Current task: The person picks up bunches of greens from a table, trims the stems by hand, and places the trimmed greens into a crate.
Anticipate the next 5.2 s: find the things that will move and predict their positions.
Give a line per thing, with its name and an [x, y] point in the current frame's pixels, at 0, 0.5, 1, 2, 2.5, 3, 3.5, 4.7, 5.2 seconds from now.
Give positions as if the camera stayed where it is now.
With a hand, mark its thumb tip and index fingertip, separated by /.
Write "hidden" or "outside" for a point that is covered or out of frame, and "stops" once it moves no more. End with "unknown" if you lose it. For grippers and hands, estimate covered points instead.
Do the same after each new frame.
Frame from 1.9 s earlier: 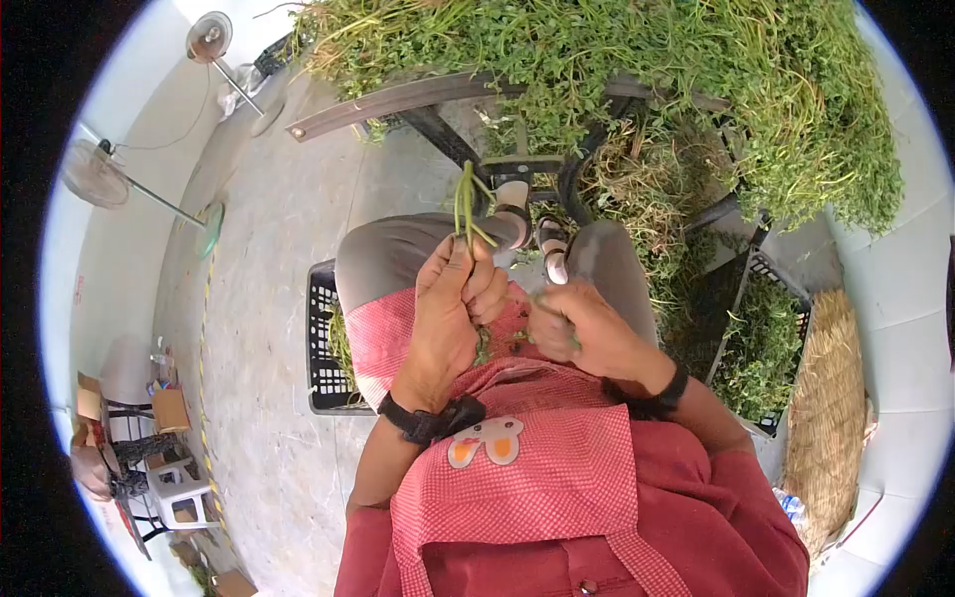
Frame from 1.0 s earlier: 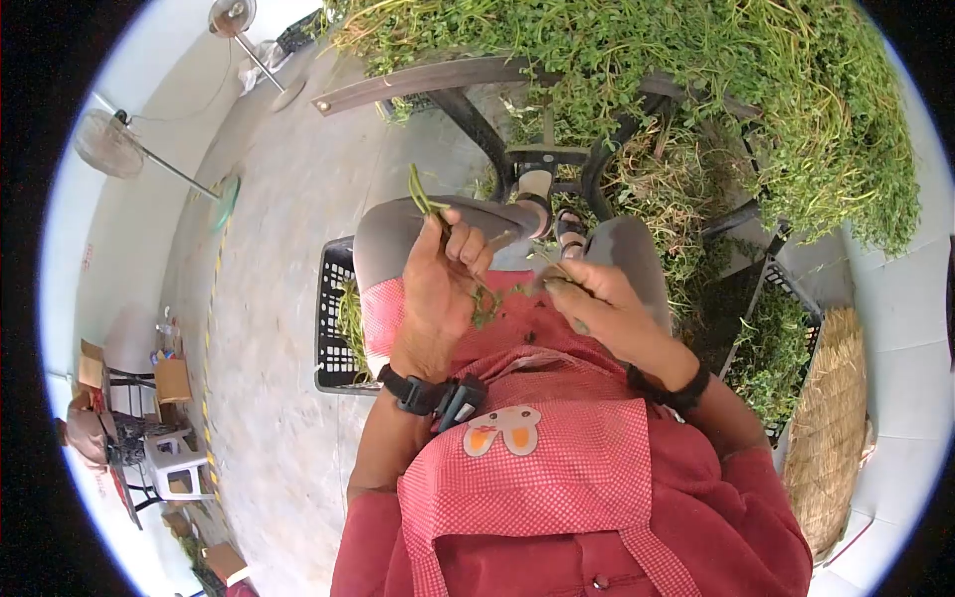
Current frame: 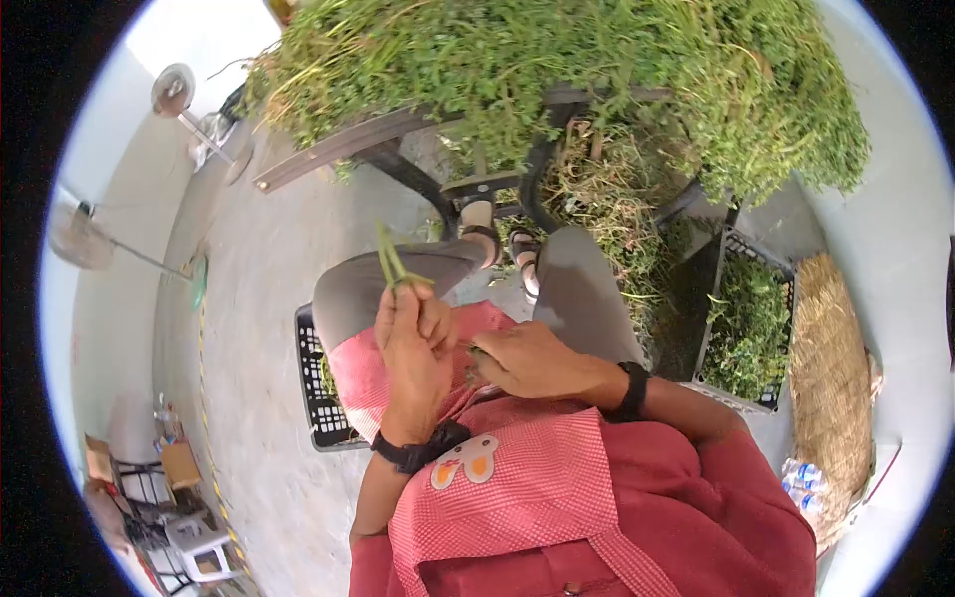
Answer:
bunch of trimmed green stems: [397, 272] [260, 308] [263, 339] hidden hidden hidden hidden hidden hidden
long leafy plant with brown root: hidden hidden hidden hidden hidden [318, 49] [343, 50] [369, 32] [404, 59]
left hand: [405, 284]/[424, 296] [285, 320]/[306, 303] [275, 350]/[274, 340] [249, 367]/[255, 363] [362, 302]/[340, 273] [326, 237]/[316, 213] [342, 156]/[333, 137] [324, 45]/[325, 58] [365, 57]/[358, 77]
right hand: [480, 362]/[489, 353] [624, 257]/[629, 258] [768, 319]/[767, 321] [686, 264]/[688, 247] [622, 74]/[622, 91] [388, 17]/outside [431, 36]/[448, 36] [497, 7]/[502, 7] outside

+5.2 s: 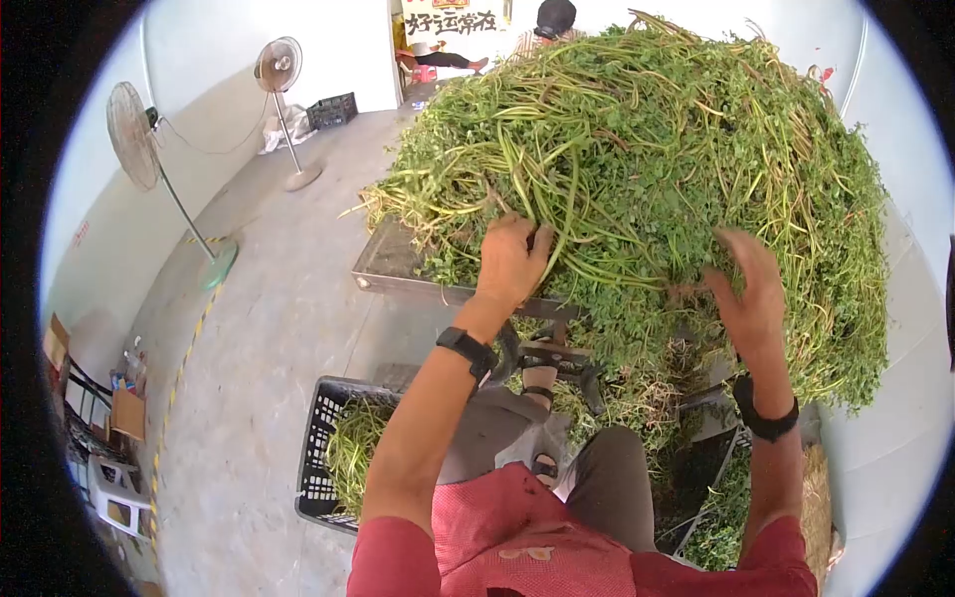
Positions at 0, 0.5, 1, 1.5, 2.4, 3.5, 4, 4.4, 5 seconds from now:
long leafy plant with brown root: [582, 254] [579, 225] [579, 225] [552, 202] [551, 168] [617, 194] stops
clump of greens with pale roots: [418, 194] [418, 194] [418, 194] [423, 186] [386, 201] [398, 216] [405, 212] [414, 221] [400, 227]
left hand: [546, 228]/[528, 244] [557, 286]/[560, 256] [497, 314]/[506, 284] [400, 220]/[396, 175] [473, 169]/[460, 141] [572, 336]/[590, 305] [416, 234]/[386, 187] [409, 251]/[399, 221] [416, 266]/[386, 213]
right hand: [710, 269]/[723, 233] [444, 234]/[434, 192] [485, 213]/[473, 206] [478, 216]/[469, 213] [632, 199]/[620, 182] [561, 255]/[539, 227] [556, 274]/[530, 246] [550, 292]/[523, 265] [528, 338]/[502, 316]

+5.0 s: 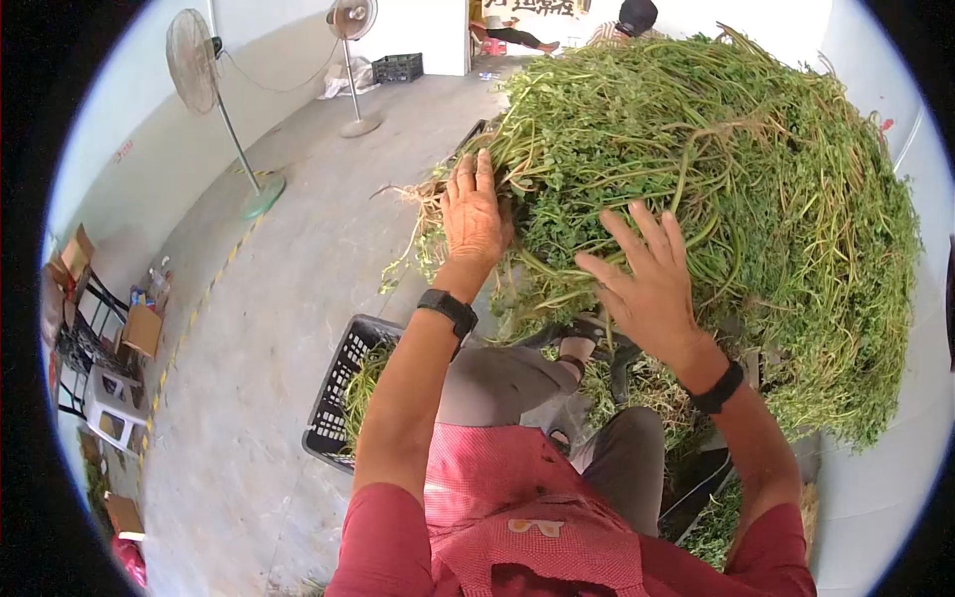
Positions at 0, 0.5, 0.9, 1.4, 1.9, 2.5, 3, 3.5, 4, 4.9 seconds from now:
long leafy plant with brown root: [685, 176] [685, 176] [685, 176] [651, 189] [688, 216] [730, 227] [770, 265] [764, 296] [785, 357] [803, 508]
clump of greens with pale roots: [485, 172] [467, 183] stops
left hand: [498, 208]/[481, 152] [444, 205]/[429, 178] [499, 266]/[489, 230] [503, 227]/[496, 188] [511, 225]/[496, 185] [530, 230]/[515, 179] [525, 236]/[509, 192] [522, 223]/[509, 173] [685, 271]/[730, 229] [676, 271]/[724, 264]
right hand: [607, 286]/[591, 260] [602, 293]/[592, 274] [630, 291]/[623, 273] [705, 119]/[716, 124] [778, 216]/[769, 211] [826, 236]/[821, 237] [863, 288]/[853, 286] [879, 335]/[875, 329] [865, 352]/[855, 348] [901, 495]/[898, 478]

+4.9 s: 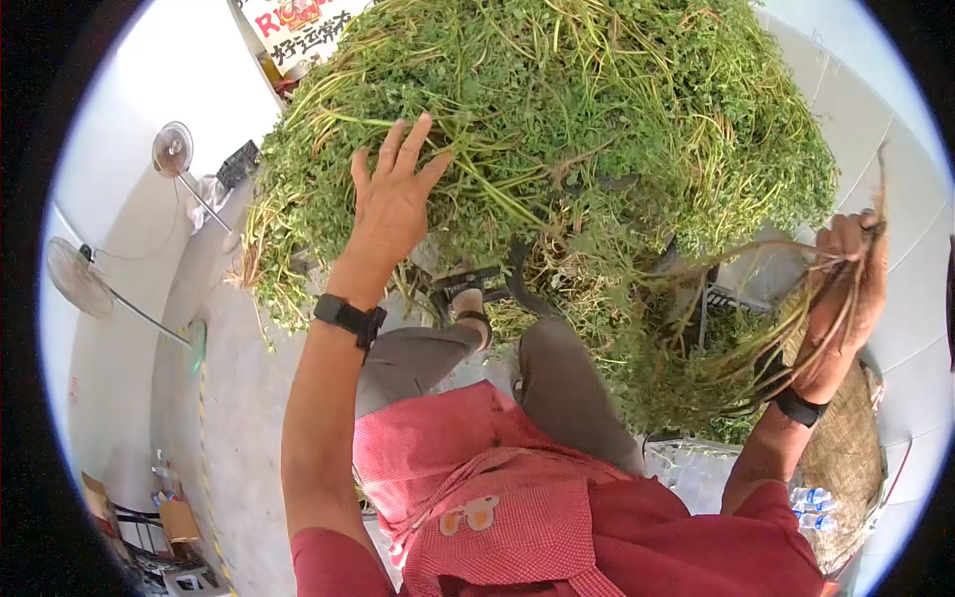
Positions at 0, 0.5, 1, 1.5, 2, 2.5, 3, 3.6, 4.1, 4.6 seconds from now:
long leafy plant with brown root: [731, 328] [751, 381] [642, 385] [596, 381] [564, 379] [565, 377] [579, 383] [581, 363] stops
left hand: [402, 192]/[442, 152] [425, 221]/[448, 185] [376, 235]/[405, 186] [390, 313]/[401, 265] [484, 374]/[481, 355] [466, 354]/[457, 326] [481, 379]/[516, 376] [479, 335]/[478, 333] [424, 351]/[441, 348] [457, 321]/[470, 332]
right hand: [884, 233]/[861, 215] [910, 290]/[892, 273] [762, 234]/[715, 225] [675, 228]/[638, 229] [648, 245]/[611, 249] [639, 252]/[606, 257] [659, 238]/[627, 237] [572, 292]/[556, 298] [610, 225]/[589, 241] [557, 276]/[547, 282]

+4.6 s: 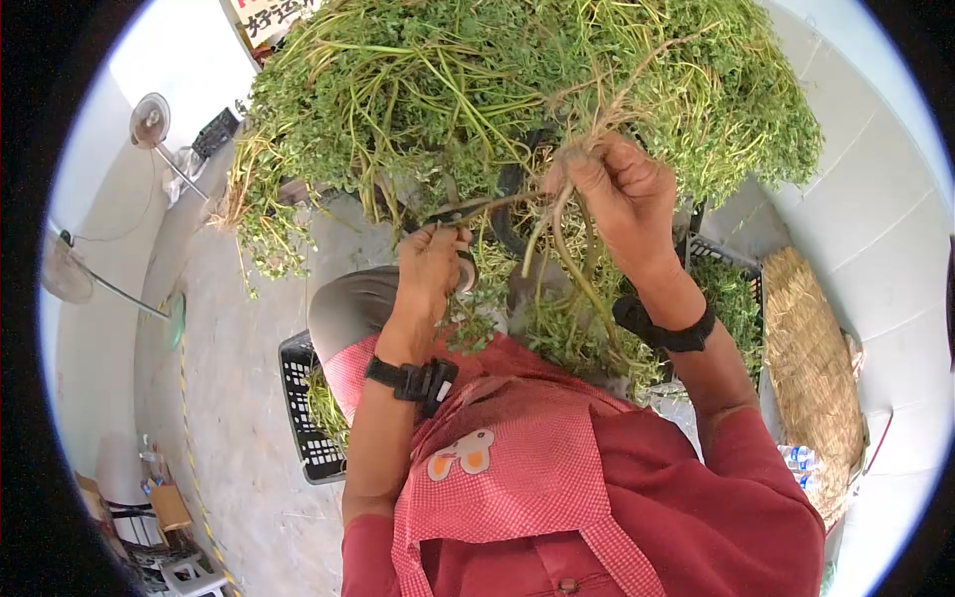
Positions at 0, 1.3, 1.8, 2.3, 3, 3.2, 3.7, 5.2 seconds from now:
long leafy plant with brown root: [582, 261] [600, 199] [583, 164] [589, 172] [573, 177] [571, 184] [590, 193] [581, 211]
bunch of leafy green sprigs: hidden [470, 275] [516, 254] [502, 273] [479, 332] [488, 339] [501, 345] [497, 354]
left hand: [454, 235]/[467, 246] [461, 226]/[471, 241] [556, 192]/[560, 190] [540, 211]/[539, 219] [453, 229]/[496, 238] [468, 249]/[521, 235] [521, 263]/[548, 266] [504, 285]/[528, 300]
right hand: [570, 157]/[559, 164] [637, 47]/[629, 48] outside/[592, 10] outside [623, 50]/[613, 56] [626, 59]/[617, 72] [628, 64]/[612, 77] [640, 71]/[630, 69]

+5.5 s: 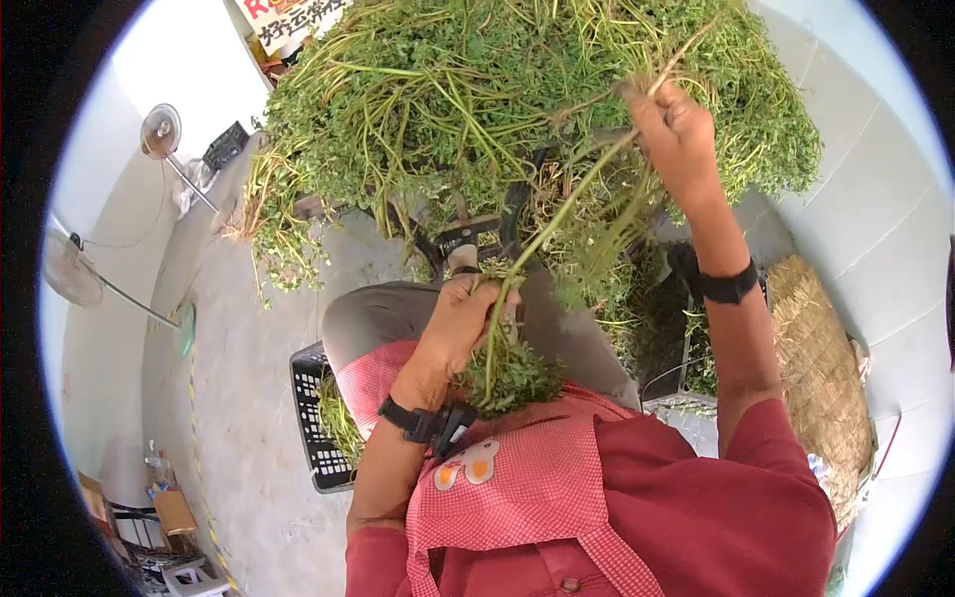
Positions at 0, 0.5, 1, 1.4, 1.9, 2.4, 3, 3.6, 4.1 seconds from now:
long leafy plant with brown root: [589, 209] [574, 219] [595, 238] [629, 214] [626, 207] [590, 236] [562, 243] [561, 237] [541, 213]
bunch of leafy green sprigs: [504, 361] [507, 349] [503, 364] [513, 383] [514, 379] [500, 324] [509, 321] [460, 334] [485, 318]
left hand: [510, 295]/[522, 306] [496, 295]/[513, 307] [493, 304]/[509, 312] [496, 317]/[513, 356] [550, 426]/[537, 424] [525, 277]/[536, 293] [537, 273]/[548, 285] [457, 266]/[473, 280] [498, 266]/[507, 267]
right hand: [634, 98]/[624, 92] [636, 77]/[629, 48] [635, 113]/[624, 106] [659, 117]/[663, 113] [674, 134]/[658, 144] [612, 169]/[594, 172] [571, 191]/[567, 197] [585, 169]/[587, 183] [562, 167]/[561, 182]

